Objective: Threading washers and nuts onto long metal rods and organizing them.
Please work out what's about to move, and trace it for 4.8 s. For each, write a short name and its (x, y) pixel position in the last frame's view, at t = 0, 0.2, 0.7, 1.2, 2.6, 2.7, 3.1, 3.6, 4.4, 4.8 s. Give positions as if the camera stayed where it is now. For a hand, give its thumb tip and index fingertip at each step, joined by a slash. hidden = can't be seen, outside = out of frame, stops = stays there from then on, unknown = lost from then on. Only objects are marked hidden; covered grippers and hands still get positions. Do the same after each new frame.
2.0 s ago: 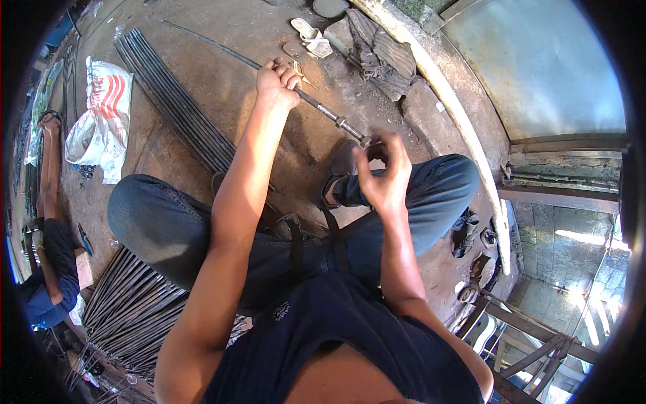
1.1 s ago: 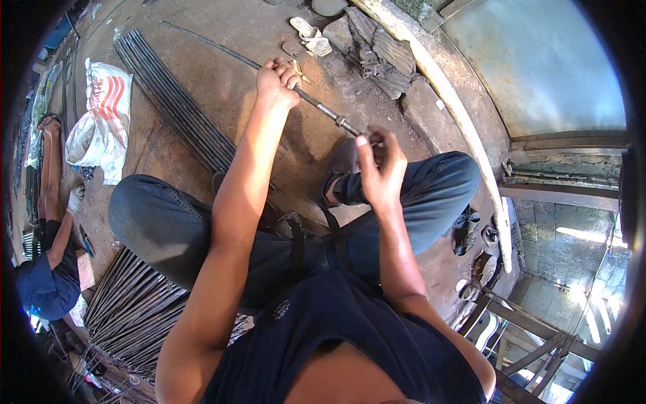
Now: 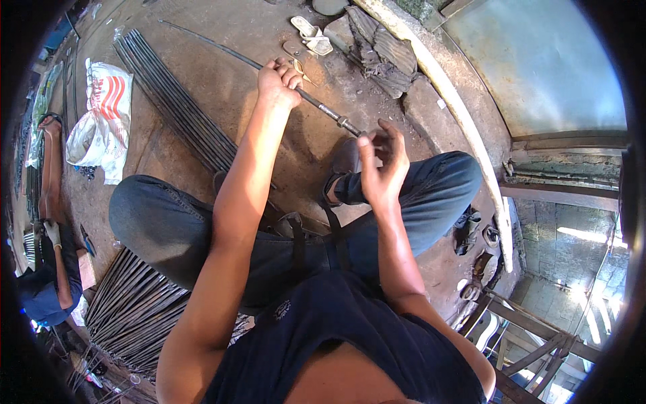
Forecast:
steel hex nut: (364, 137) (362, 136) (362, 137) (361, 136) (353, 133) (352, 138) (349, 129) (347, 127) stops
right hand: (356, 143)/(381, 123) (355, 142)/(374, 126) (359, 140)/(375, 122) (360, 156)/(379, 141) (362, 172)/(380, 156) (359, 183)/(375, 163) (360, 175)/(378, 155) (361, 185)/(372, 158) (360, 181)/(373, 149) (364, 184)/(369, 154)

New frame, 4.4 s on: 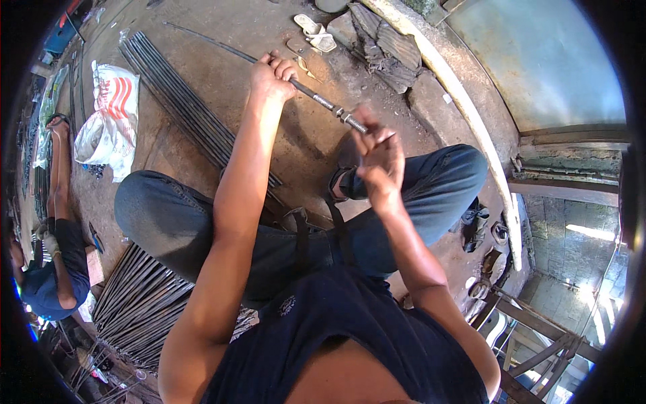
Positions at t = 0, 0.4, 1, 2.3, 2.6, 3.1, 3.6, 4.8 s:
long threaded metal rod: (273, 71) (272, 71) (274, 68) (312, 33) (322, 32) (341, 30) (276, 13) (122, 215)
steel hex nut: (345, 117) (345, 117) (345, 114) (465, 96) (471, 91) (471, 71) hidden (122, 367)
left hand: (268, 53)/(274, 54) (269, 53)/(276, 53) (271, 52)/(277, 53) (263, 48)/(245, 33) (266, 36)/(264, 17) (285, 27)/(282, 22) (269, 21)/(260, 7) (119, 272)/(106, 272)
right hand: (362, 173)/(375, 140) (366, 175)/(371, 145) (350, 181)/(364, 158) (458, 98)/(459, 95) (464, 90)/(463, 87) (395, 55)/(399, 39) (402, 21)/(418, 26) (250, 10)/outside

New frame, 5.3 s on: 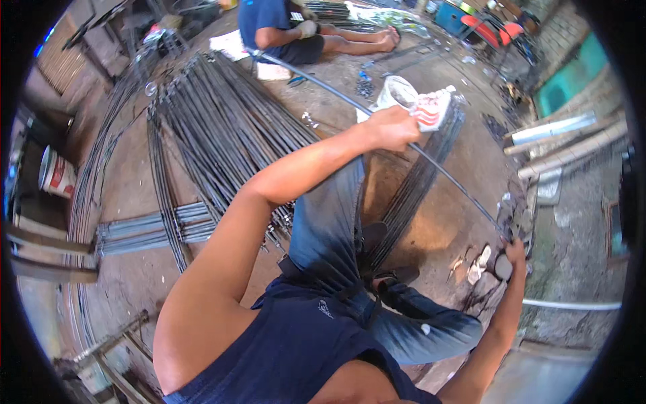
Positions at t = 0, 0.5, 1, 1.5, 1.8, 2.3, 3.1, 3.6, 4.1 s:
long threaded metal rod: (414, 146) (464, 187) (406, 156) (313, 182) (261, 192) (230, 182) hidden hidden hidden
left hand: (395, 142)/(398, 136) (322, 94)/(324, 88) (294, 83)/(293, 66) (260, 144)/(272, 145) (228, 169)/(243, 163) (215, 147)/(219, 150) (226, 121)/(222, 120) (347, 92)/(342, 81) (395, 119)/(388, 105)
right hand: (501, 236)/(508, 238) (481, 212)/(490, 221) (464, 213)/(469, 213) (406, 260)/(409, 273) (330, 233)/(336, 249) (243, 190)/(251, 194) (513, 230)/(503, 222) (517, 217)/(507, 208) (457, 164)/(448, 162)

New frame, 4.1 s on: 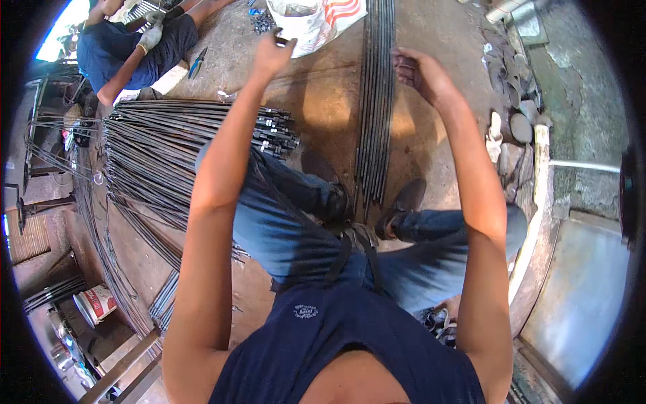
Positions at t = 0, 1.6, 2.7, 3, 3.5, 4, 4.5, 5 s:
white sack with red print: (315, 20) (327, 45) (327, 53) (333, 51) (337, 54) (356, 61) (359, 55) (338, 65)
handful of steel nuts: hidden hidden hidden hidden (361, 85) (444, 163) (456, 147) (456, 141)
left hand: (294, 40)/(278, 29) (285, 45)/(274, 37) (292, 56)/(279, 46) (297, 52)/(280, 43) (318, 29)/(296, 20) (375, 64)/(372, 47) (382, 77)/(385, 62) (323, 64)/(323, 52)
right hand: (402, 49)/(390, 53) (303, 90)/(301, 75) (305, 80)/(304, 73) (304, 79)/(301, 78) (362, 77)/(356, 75) (450, 153)/(448, 153) (468, 151)/(462, 147) (429, 97)/(424, 93)

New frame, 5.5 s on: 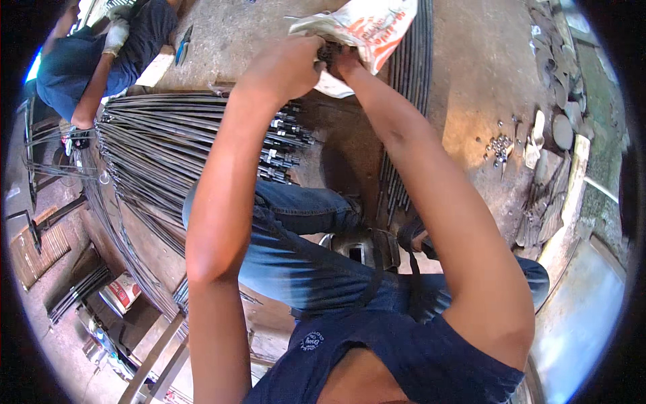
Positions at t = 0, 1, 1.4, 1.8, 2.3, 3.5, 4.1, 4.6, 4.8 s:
white sack with red print: (361, 38) (350, 41) (344, 43) (358, 46) (358, 49) (317, 24) (353, 21) stops
handful of steel nuts: hidden hidden hidden (347, 83) (457, 145) (496, 153) stops
long threaded metal rod: hidden hidden hidden hidden hidden hidden (463, 136) (497, 167) (497, 167)
left hand: (315, 63)/(315, 45) (319, 65)/(315, 49) (320, 64)/(314, 44) (321, 70)/(312, 49) (339, 109)/(342, 83) (272, 24)/(258, 14) (419, 132)/(410, 98) (459, 147)/(461, 113) (468, 156)/(473, 126)
right hand: (320, 58)/(319, 39) (332, 73)/(327, 58) (333, 77)/(329, 66) (340, 68)/(339, 70) (464, 136)/(463, 136) (479, 156)/(472, 151) (401, 187)/(413, 169) (458, 166)/(462, 168) (481, 160)/(483, 162)

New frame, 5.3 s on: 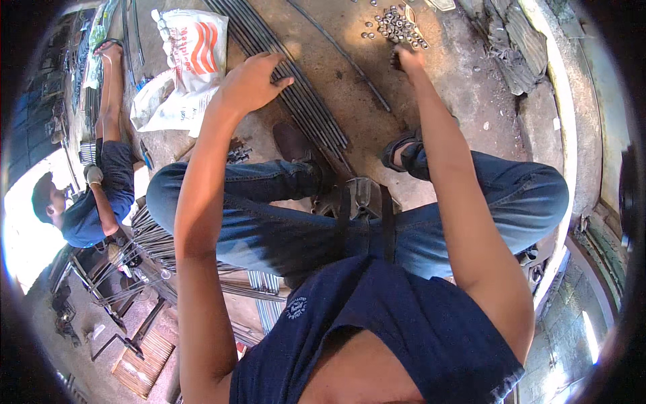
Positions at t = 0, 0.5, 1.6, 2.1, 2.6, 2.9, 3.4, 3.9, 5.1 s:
long threaded metal rod: (336, 44) (306, 23) outside outside outside outside outside outside outside
steel hex nut: hidden hidden (416, 39) (500, 154) (494, 122) (484, 109) (479, 104) (481, 105) (478, 110)
left hand: (291, 79)/(280, 56) (288, 84)/(279, 61) outside outside outside outside outside outside outside
right hand: (397, 51)/(402, 54) (358, 73)/(370, 72) (412, 34)/(404, 27) (484, 152)/(493, 128) (477, 128)/(496, 113) (467, 113)/(495, 102) (469, 108)/(490, 102) (477, 117)/(493, 100) (474, 114)/(490, 102)

